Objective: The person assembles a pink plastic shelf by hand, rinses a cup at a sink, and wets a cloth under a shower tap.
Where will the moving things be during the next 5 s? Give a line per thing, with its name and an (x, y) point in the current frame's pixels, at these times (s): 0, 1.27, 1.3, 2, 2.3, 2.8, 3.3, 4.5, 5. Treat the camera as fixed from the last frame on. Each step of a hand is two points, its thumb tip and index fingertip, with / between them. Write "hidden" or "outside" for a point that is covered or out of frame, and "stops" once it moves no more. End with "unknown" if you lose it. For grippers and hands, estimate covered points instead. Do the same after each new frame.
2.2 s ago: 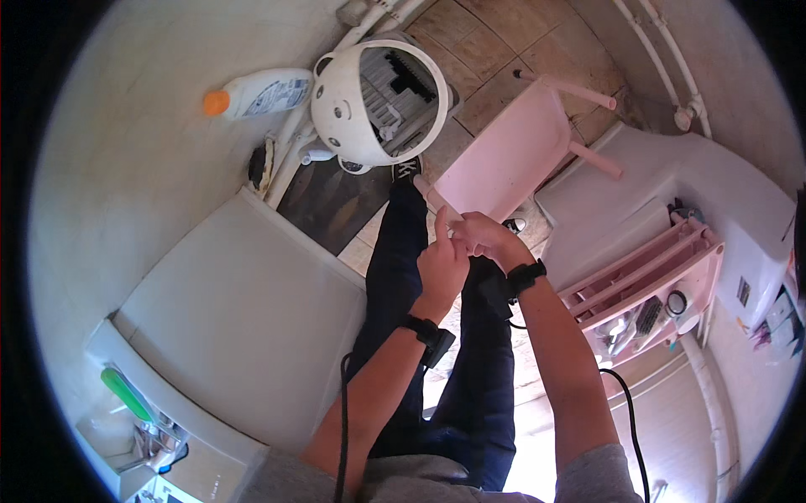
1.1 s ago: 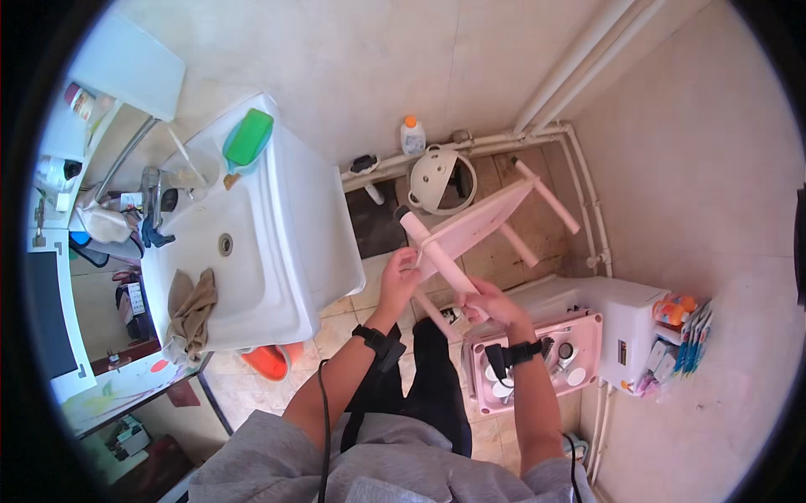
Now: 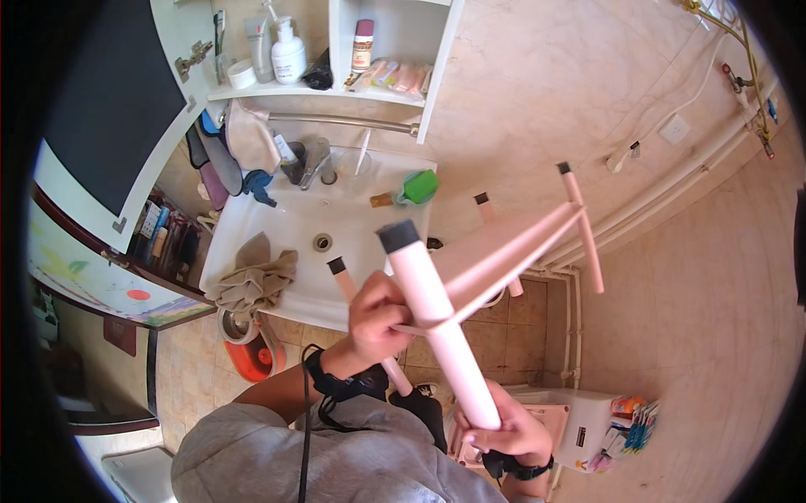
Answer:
pink plastic shelf tray with black-tipped feet: (497, 258) (403, 219) (403, 218) (403, 218) (405, 223) (409, 222) (407, 261) (497, 392) (515, 487)
pink plastic tube: (461, 371) (370, 359) (369, 357) (386, 370) (391, 375) (391, 370) (473, 373) (503, 494) outside
pink plastic tube: (591, 251) (518, 182) (518, 180) (517, 168) (522, 175) (514, 170) (521, 190) (581, 365) (602, 493)
pink plastic tube: (514, 283) (452, 233) (452, 233) (460, 224) (462, 227) (457, 225) (454, 278) hidden hidden
pink plastic tube: (395, 375) hidden hidden hidden hidden hidden (360, 410) (409, 482) outside
left hand: (424, 311)/(415, 310) (324, 332)/(346, 306) (325, 328)/(347, 301) (330, 318)/(337, 305) (329, 319)/(339, 304) (331, 323)/(345, 303) (359, 321)/(407, 280) (465, 438)/(481, 438) (546, 478)/(571, 494)
right hand: (462, 438)/(456, 386) (377, 367)/(379, 354) (376, 367)/(378, 353) (349, 339)/(355, 327) (354, 344)/(359, 336) (362, 347)/(363, 332) (445, 350)/(453, 336) (496, 473)/(500, 466) outside

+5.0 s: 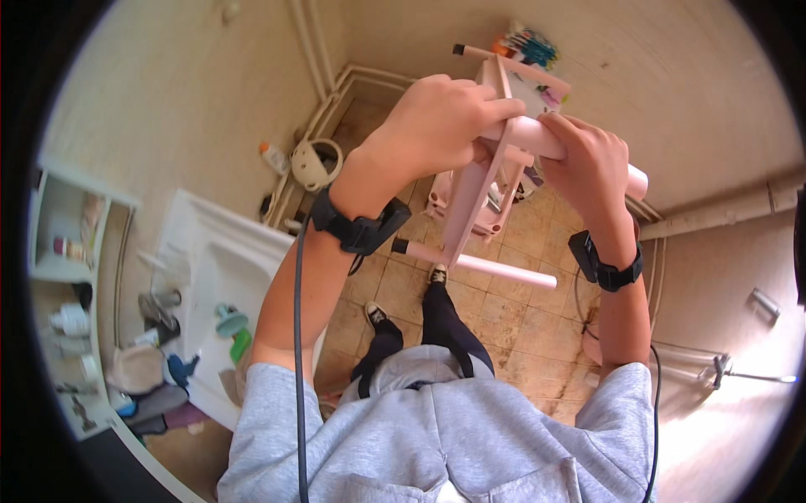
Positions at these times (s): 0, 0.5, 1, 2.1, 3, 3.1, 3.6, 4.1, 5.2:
pink plastic shelf tray with black-tipped feet: (482, 176) (597, 168) (639, 173) (601, 169) (560, 285) (546, 284) (546, 286) (536, 275) (533, 283)
pink plastic tube: (579, 153) (652, 183) (673, 258) (628, 252) (531, 318) (528, 311) (538, 286) (541, 265) (538, 267)
pink plastic tube: (535, 74) (654, 117) (686, 161) (650, 151) (587, 278) (573, 266) (568, 271) (554, 249) (541, 251)
pink plastic tube: hidden hidden (658, 202) (620, 183) (574, 287) (571, 292) (561, 310) (560, 289) (556, 289)
pink plastic tube: (508, 272) (617, 266) (632, 300) (585, 258) (558, 321) (546, 324) (540, 328) (553, 310) (554, 312)
left hand: (483, 136)/(517, 110) (597, 161)/(619, 134) (618, 215)/(639, 197) (574, 227)/(599, 206) (544, 278)/(543, 271) (536, 272)/(534, 268) (538, 268)/(533, 271) (530, 273)/(530, 262) (526, 277)/(525, 270)
right hand: (553, 146)/(546, 125) (631, 170)/(635, 160) (653, 241)/(660, 222) (611, 243)/(615, 227) (580, 273)/(589, 265) (578, 273)/(590, 262) (540, 284)/(540, 285) (555, 254)/(553, 259) (546, 254)/(545, 261)

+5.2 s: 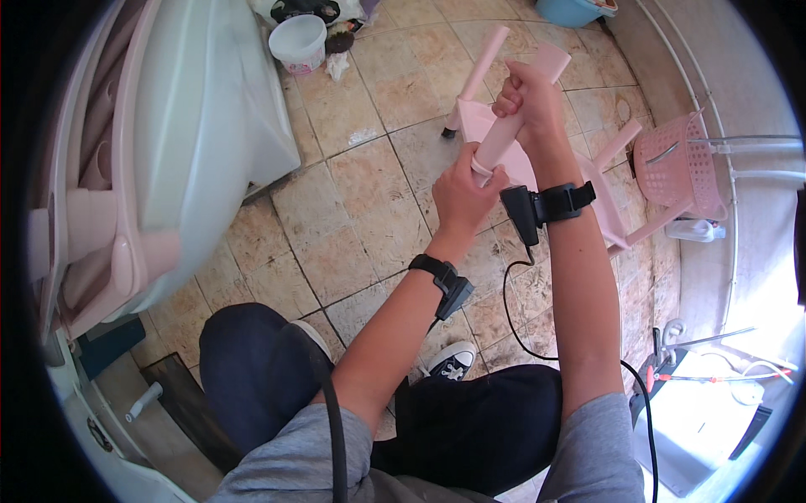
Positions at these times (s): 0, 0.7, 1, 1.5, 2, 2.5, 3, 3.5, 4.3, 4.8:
pink plastic shelf tray with black-tipped feet: (535, 170) (561, 147) (605, 73) (547, 157) (518, 160) (357, 68) (430, 192) (409, 180) (398, 79) (467, 94)
pink plastic tube: (516, 113) (600, 79) (665, 159) (593, 300) (575, 326) (655, 262) hidden hidden hidden hidden
pink plastic tube: (485, 63) (562, 19) (710, 50) (669, 118) (640, 107) (632, 76) (616, 33) outside outside outside
pink plastic tube: (617, 145) (600, 168) (590, 182) (563, 214) (555, 179) (442, 80) hidden hidden (479, 147) (606, 154)
pink plastic tube: (659, 221) (667, 265) (543, 229) (537, 250) (530, 271) (449, 197) hidden hidden (484, 285) (637, 265)
left hand: (501, 165)/(482, 149) (543, 122)/(527, 91) (604, 135)/(631, 99) (505, 282)/(553, 251) (460, 332)/(519, 264) (379, 212)/(380, 121) (484, 225)/(485, 186) (545, 249)/(564, 195) (424, 199)/(413, 66) (488, 146)/(414, 16)
right hand: (506, 58)/(520, 81) (635, 33)/(681, 46) (646, 162)/(668, 111) (540, 278)/(553, 264) (521, 327)/(533, 316) (625, 265)/(646, 262) unknown

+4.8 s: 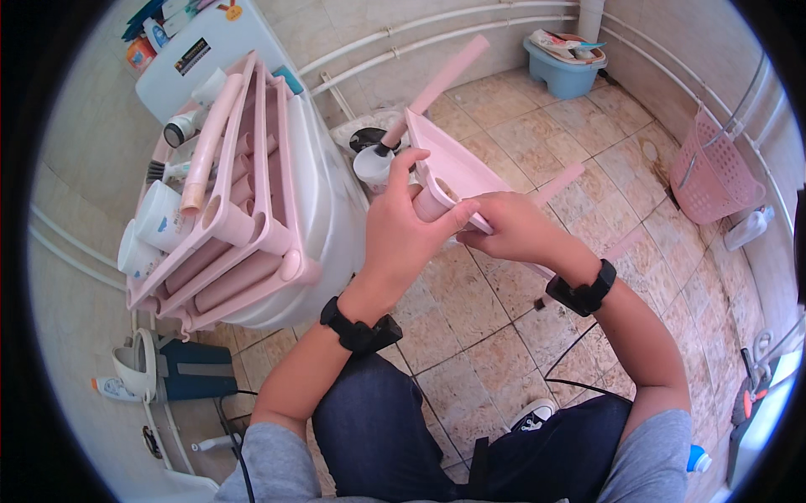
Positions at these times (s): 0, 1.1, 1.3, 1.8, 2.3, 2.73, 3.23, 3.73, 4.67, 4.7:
pink plastic shelf tray with black-tipped feet: (466, 182) (512, 182) (513, 177) (512, 199) (515, 199) (523, 198) (542, 213) (558, 226) (552, 237) (552, 237)
pink plastic tube: (450, 73) (630, 156) (625, 151) (587, 221) (584, 253) (587, 281) (604, 304) (623, 316) (578, 326) (577, 330)
pink plastic tube: (558, 185) (572, 208) (549, 209) (576, 128) (573, 140) (571, 148) (584, 167) (597, 185) (606, 189) (609, 189)
pink plastic tube: (617, 249) (515, 273) hidden hidden hidden (553, 213) (565, 230) (571, 235) (582, 247) (584, 247)
left hand: (473, 202)/(426, 151) (450, 266)/(468, 174) (452, 263)/(473, 191) (502, 227)/(514, 166) (509, 248)/(526, 198) (517, 272)/(539, 228) (534, 293)/(559, 246) (552, 304)/(578, 260) (527, 317)/(559, 272) (524, 320)/(555, 276)
right hand: (461, 240)/(460, 216) (584, 122)/(589, 120) (577, 122)/(582, 117) (533, 210)/(532, 196) (538, 242)/(538, 227) (552, 272)/(553, 259) (570, 296)/(573, 280) (591, 309)/(593, 291) (561, 340)/(563, 329) (556, 349)/(560, 342)

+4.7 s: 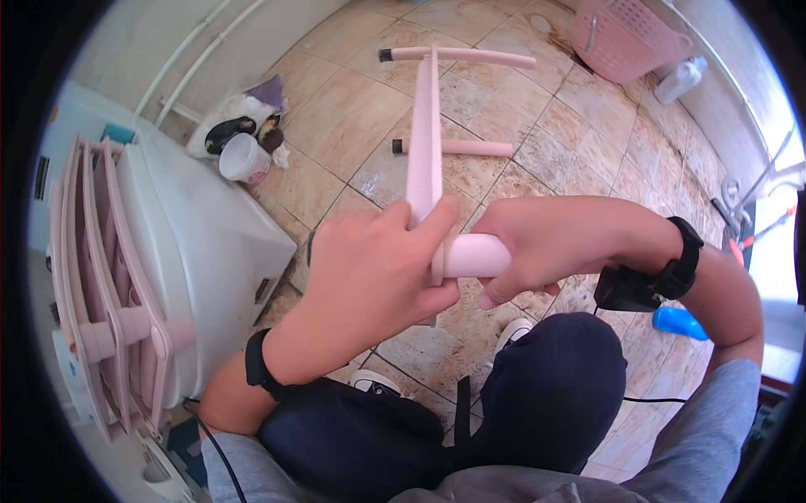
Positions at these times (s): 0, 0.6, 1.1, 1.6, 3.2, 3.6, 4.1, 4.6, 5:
pink plastic shelf tray with black-tipped feet: (424, 151) (447, 196) (359, 179) (356, 182) (473, 163) (491, 199) (409, 80) (372, 80) (319, 104)
pink plastic tube: (514, 255) (547, 297) (632, 246) (554, 211) (50, 299) stops
pink plastic tube: (486, 57) (473, 73) (403, 48) (319, 31) hidden (588, 58) outside (414, 5) (405, 62)
pink plastic tube: (477, 148) (502, 154) (399, 126) (412, 91) hidden hidden outside outside outside
left hand: (432, 275)/(448, 203) (452, 323)/(451, 270) (373, 234)/(351, 193) (318, 212)/(292, 189) (427, 171)/(372, 90) (461, 258)/(452, 146) (356, 61)/outside (348, 86)/(295, 37) (342, 118)/(310, 54)
right hand: (485, 305)/(492, 286) (505, 335)/(518, 310) (607, 279)/(606, 263) (539, 236)/(549, 224) (288, 20)/(344, 22) (497, 64)/(532, 49) (395, 54)/(404, 40) (364, 150)/(363, 112) (374, 54)/(362, 9)

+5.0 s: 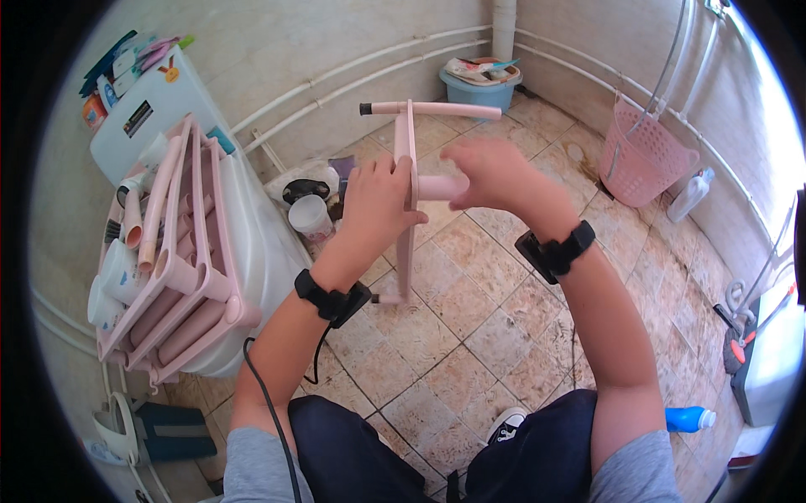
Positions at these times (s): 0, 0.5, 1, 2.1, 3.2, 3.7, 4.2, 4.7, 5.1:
pink plastic shelf tray with black-tipped feet: (407, 201) (399, 199) (419, 224) (433, 243) (404, 241) (409, 244) (433, 230) (435, 209) (430, 264)
pink plastic tube: (466, 187) (476, 226) (503, 298) (496, 327) (155, 185) (145, 185) stops
pink plastic tube: (457, 109) (456, 124) (485, 148) (499, 177) hidden (390, 142) (496, 150) (506, 206) (508, 252)
left hand: (417, 215)/(407, 165) (407, 251)/(420, 185) (420, 314)/(434, 261) (429, 329)/(444, 277) (452, 290)/(454, 254) (465, 289)/(448, 263) (458, 338)/(449, 306) (410, 256)/(395, 195) (441, 284)/(420, 234)
right hand: (449, 178)/(448, 146) (433, 251)/(434, 239) (469, 306)/(463, 297) (491, 328)/(486, 323) (169, 151)/(144, 159) (206, 101)/(180, 101) (471, 165)/(470, 149) (483, 208)/(481, 200) (477, 262)/(478, 250)

